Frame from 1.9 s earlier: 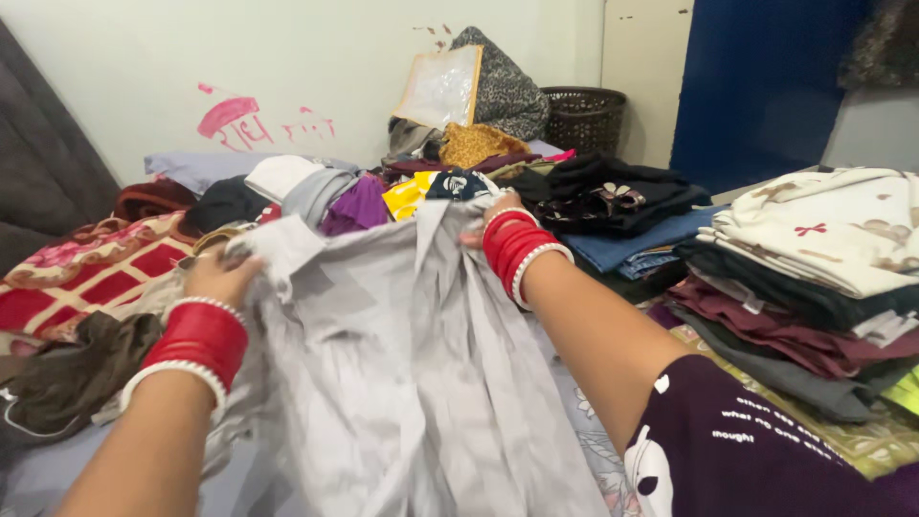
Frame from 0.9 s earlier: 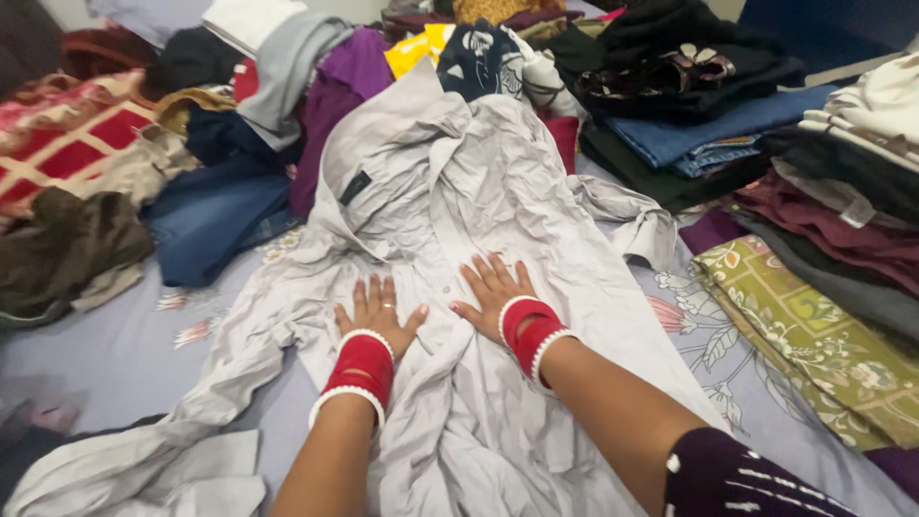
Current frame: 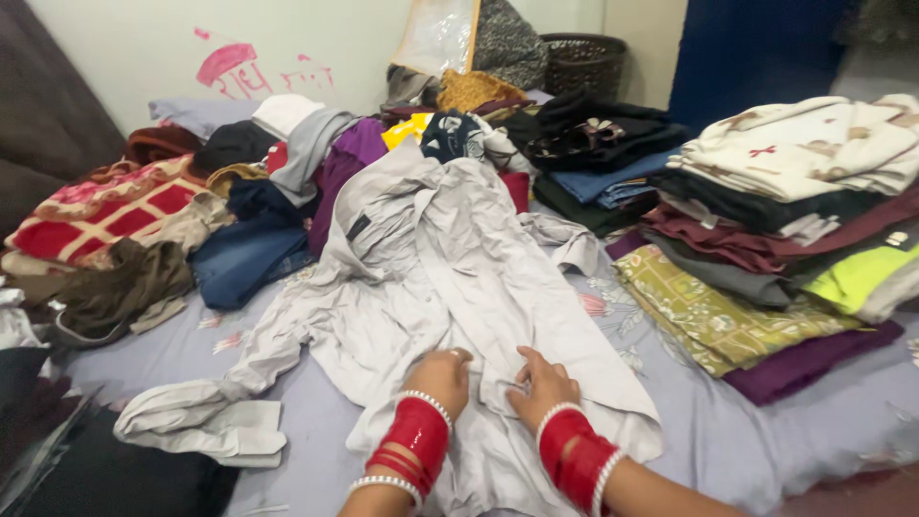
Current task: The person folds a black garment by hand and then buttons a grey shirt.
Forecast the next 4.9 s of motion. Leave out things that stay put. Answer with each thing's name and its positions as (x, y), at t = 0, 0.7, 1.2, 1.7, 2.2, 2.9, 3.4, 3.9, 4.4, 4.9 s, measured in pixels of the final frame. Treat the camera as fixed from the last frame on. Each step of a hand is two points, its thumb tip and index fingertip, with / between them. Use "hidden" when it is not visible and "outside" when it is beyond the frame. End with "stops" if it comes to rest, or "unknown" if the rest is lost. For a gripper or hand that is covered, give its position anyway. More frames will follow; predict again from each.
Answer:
light grey button-up shirt: (452, 323) (454, 313) (463, 317) (472, 333) (453, 328) (460, 331) (459, 337) (455, 338) (455, 346) (469, 347)
left hand: (464, 366)/(461, 357) (451, 320)/(475, 324) (628, 440)/(588, 414) (505, 451)/(504, 454) (359, 436)/(350, 415) (451, 474)/(448, 461) (372, 415)/(342, 398) (319, 422)/(296, 401) (322, 424)/(311, 404) (485, 427)/(474, 390)
right hand: (516, 388)/(524, 354) (471, 419)/(463, 406) (627, 379)/(624, 351) (645, 391)/(655, 385) (420, 476)/(422, 439) (458, 430)/(463, 382) (487, 403)/(481, 385) (386, 501)/(405, 457) (539, 429)/(544, 421) (584, 471)/(553, 432)

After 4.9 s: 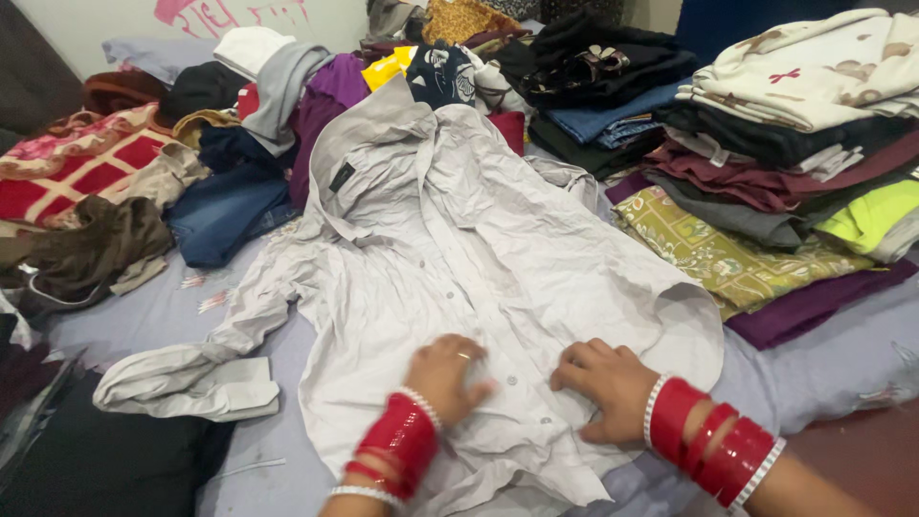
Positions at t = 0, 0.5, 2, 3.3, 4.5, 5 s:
light grey button-up shirt: (467, 302) (471, 299) (467, 292) (469, 302) (456, 296) (445, 284)
left hand: (486, 384)/(473, 346) (476, 350)/(458, 317) (419, 266)/(413, 266) (500, 320)/(485, 287) (343, 307)/(304, 338) (308, 246)/(297, 252)
right hand: (590, 425)/(558, 387) (628, 433)/(616, 415) (481, 290)/(489, 292) (511, 448)/(513, 443) (522, 238)/(575, 190) (514, 217)/(519, 193)

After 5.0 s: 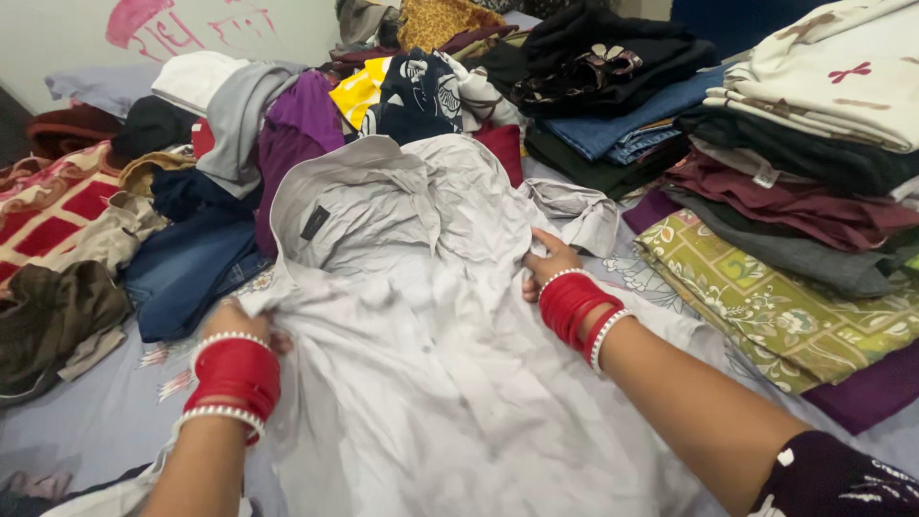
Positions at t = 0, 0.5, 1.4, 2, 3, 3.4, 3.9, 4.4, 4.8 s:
light grey button-up shirt: (445, 352) (445, 355) (460, 381) (458, 412) (466, 426) (474, 416) (469, 406) stops
left hand: (269, 319)/(256, 324) (348, 407)/(304, 378) outside outside (463, 390)/(464, 386) (469, 413)/(464, 399) (466, 411)/(452, 404) (456, 413)/(457, 403) (450, 462)/(449, 453)
right hand: (525, 261)/(528, 229) (530, 314)/(558, 252) (728, 365)/(687, 345) outside outside outside outside (479, 471)/(479, 469) (470, 510)/(491, 463)

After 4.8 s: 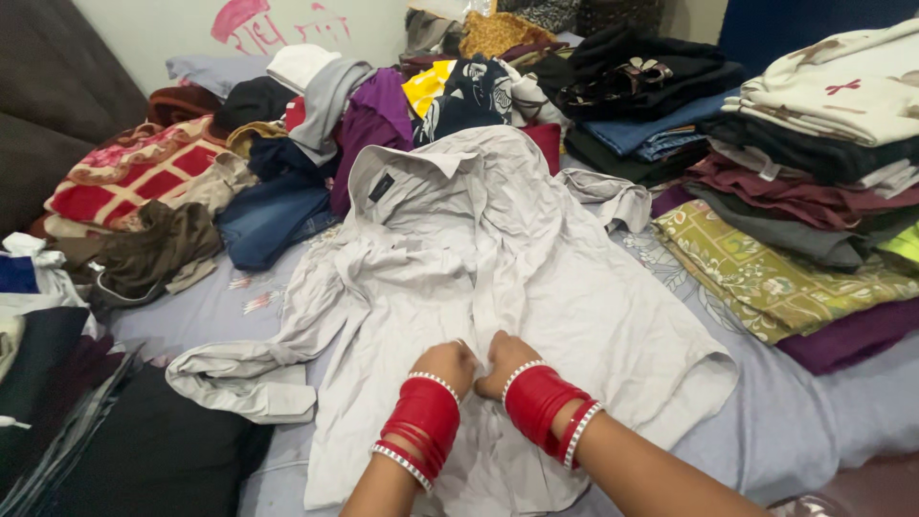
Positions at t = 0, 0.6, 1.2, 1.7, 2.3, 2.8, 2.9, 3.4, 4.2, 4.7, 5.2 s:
light grey button-up shirt: (488, 316) (485, 313) (479, 313) (474, 311) (472, 302) (478, 305) (480, 307) (477, 312) stops
left hand: (465, 356)/(465, 353) (485, 363)/(459, 362) (476, 353)/(476, 361) (468, 358)/(470, 358) (471, 344)/(472, 354) (474, 347)/(470, 357) (473, 349)/(470, 358) (478, 361)/(471, 370) stops
right hand: (477, 384)/(496, 356) (495, 360)/(500, 363) (487, 354)/(494, 353) (484, 358)/(488, 357) (483, 353)/(486, 348) (491, 356)/(491, 345) (489, 357)/(489, 345) (483, 363)/(490, 359) stops

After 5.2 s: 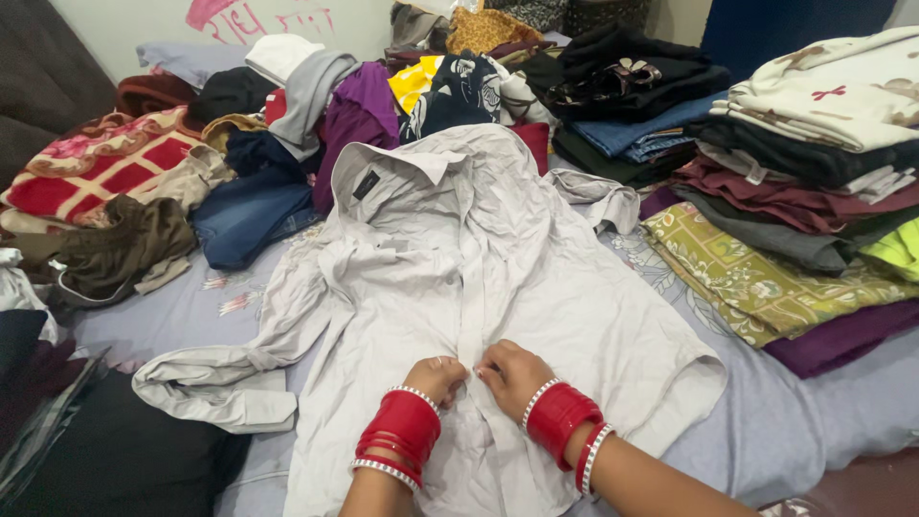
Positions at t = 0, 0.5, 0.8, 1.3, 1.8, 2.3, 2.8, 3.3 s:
left hand: (466, 370)/(460, 379) (469, 368)/(458, 369) (467, 360)/(455, 366) (470, 361)/(466, 372) (470, 359)/(464, 369) (476, 359)/(465, 375) (401, 375)/(371, 350) (339, 405)/(325, 382)
right hand: (482, 372)/(484, 368) (486, 374)/(490, 364) (552, 362)/(556, 333) (697, 397)/(644, 351) (715, 364)/(706, 350) (661, 358)/(657, 358) (516, 349)/(520, 315) (631, 317)/(613, 295)

